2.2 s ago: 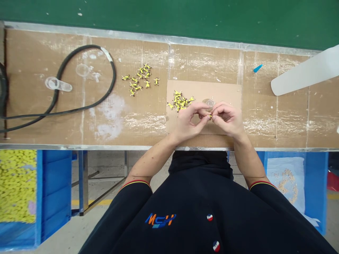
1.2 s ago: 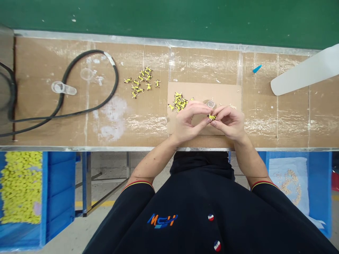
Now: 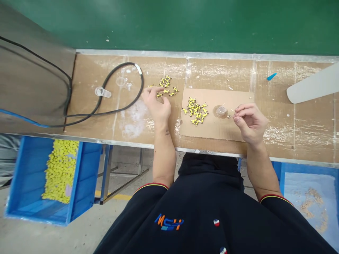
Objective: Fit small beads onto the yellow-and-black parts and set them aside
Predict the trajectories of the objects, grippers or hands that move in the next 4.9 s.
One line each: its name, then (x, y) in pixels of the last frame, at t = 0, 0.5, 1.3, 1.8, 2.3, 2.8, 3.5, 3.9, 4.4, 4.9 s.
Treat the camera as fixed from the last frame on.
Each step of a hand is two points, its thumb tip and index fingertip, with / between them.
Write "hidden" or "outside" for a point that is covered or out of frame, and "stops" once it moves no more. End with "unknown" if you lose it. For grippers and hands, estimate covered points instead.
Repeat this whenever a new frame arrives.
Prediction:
yellow-and-black part: hidden (184, 110) (189, 106) (204, 117) (213, 120) (212, 120) (207, 110) (204, 105) (207, 108) (218, 117)
small beige bead: hidden hidden hidden (243, 105) (226, 121) (223, 122) (227, 112) (224, 112) (224, 111) (225, 116)
left hand: (165, 100)/(167, 93) (180, 113)/(185, 109) (188, 103)/(186, 105) (205, 112)/(204, 117) (224, 124)/(225, 123) (224, 123)/(221, 125) (207, 110)/(210, 108) (205, 107)/(203, 100) (209, 109)/(205, 103) (219, 117)/(216, 114)
right hand: (233, 117)/(235, 118) (241, 111)/(239, 112) (235, 112)/(233, 113) (246, 109)/(242, 107) (226, 121)/(226, 122) (223, 123)/(222, 123) (228, 113)/(226, 116) (226, 112)/(224, 114) (226, 112)/(224, 114) (226, 117)/(224, 119)

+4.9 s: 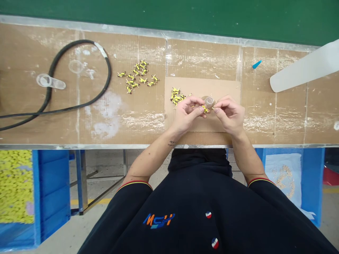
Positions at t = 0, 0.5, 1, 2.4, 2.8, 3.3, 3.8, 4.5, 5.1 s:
yellow-and-black part: (206, 109) (210, 115) (209, 114) (207, 116) (207, 113) (209, 116) (209, 114) (166, 84) (142, 88)
left hand: (206, 109)/(203, 106) (212, 116)/(207, 113) (211, 115)/(211, 113) (206, 117)/(207, 101) (207, 116)/(209, 106) (208, 120)/(209, 114) (206, 116)/(208, 114) (164, 90)/(165, 88) (165, 101)/(173, 92)
right hand: (214, 109)/(213, 111) (210, 114)/(211, 116) (210, 113)/(210, 116) (207, 116)/(208, 119) (210, 116)/(211, 113) (208, 122)/(212, 120) (207, 121)/(209, 121) (214, 116)/(214, 108) (232, 100)/(229, 99)

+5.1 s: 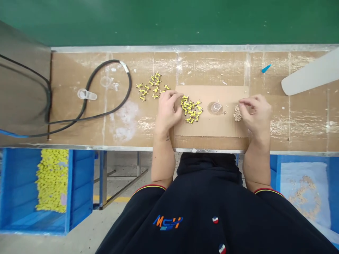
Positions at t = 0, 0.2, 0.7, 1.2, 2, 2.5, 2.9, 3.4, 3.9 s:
yellow-and-black part: hidden hidden (185, 102) (176, 94) hidden hidden hidden hidden hidden
small beige bead: hidden hidden hidden hidden (230, 107) (218, 120) (216, 118) (222, 111) (220, 107)
left hand: (175, 107)/(182, 99) (178, 106)/(185, 100) (182, 104)/(184, 105) (172, 96)/(172, 94) (193, 104)/(196, 111) (216, 123)/(220, 122) (215, 120)/(216, 123) (211, 115)/(214, 113) (202, 108)/(209, 100)
right hand: (240, 105)/(237, 103) (230, 113)/(227, 111) (232, 107)/(227, 106) (227, 105)/(228, 108) (231, 109)/(227, 109) (218, 122)/(219, 117) (215, 122)/(215, 121) (223, 112)/(221, 114) (222, 108)/(220, 109)

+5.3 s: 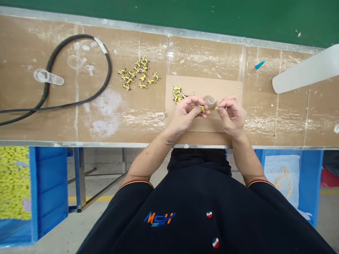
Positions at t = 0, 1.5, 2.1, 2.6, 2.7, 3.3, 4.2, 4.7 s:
yellow-and-black part: (203, 109) (209, 113) (208, 113) (209, 115) (209, 115) (209, 116) (187, 100) (207, 121)
left hand: (206, 108)/(204, 106) (211, 115)/(206, 111) (208, 114)/(207, 110) (207, 116)/(208, 113) (207, 116)/(208, 114) (209, 116)/(210, 112) (188, 104)/(182, 99) (210, 121)/(208, 109)
right hand: (218, 108)/(216, 108) (211, 111)/(210, 113) (209, 112)/(210, 116) (209, 115)/(211, 118) (209, 115)/(211, 118) (210, 114)/(211, 117) (216, 115)/(217, 112) (207, 119)/(207, 122)

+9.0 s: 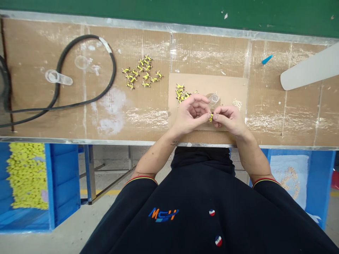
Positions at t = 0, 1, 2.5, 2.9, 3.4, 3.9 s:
yellow-and-black part: (211, 118) (211, 117) (139, 76) hidden hidden hidden
bunch of beaded yellow-and-black parts: (141, 73) (141, 73) (141, 73) (152, 71) (150, 65) (145, 66)
left hand: (214, 117)/(208, 105) (212, 115)/(215, 107) (142, 80)/(143, 80) (164, 77)/(147, 55) (157, 68)/(150, 56) (173, 85)/(183, 81)
right hand: (208, 119)/(214, 121) (211, 120)/(214, 119) (252, 75)/(251, 82) (244, 79)/(244, 85) (241, 82)/(240, 87) (236, 97)/(233, 99)

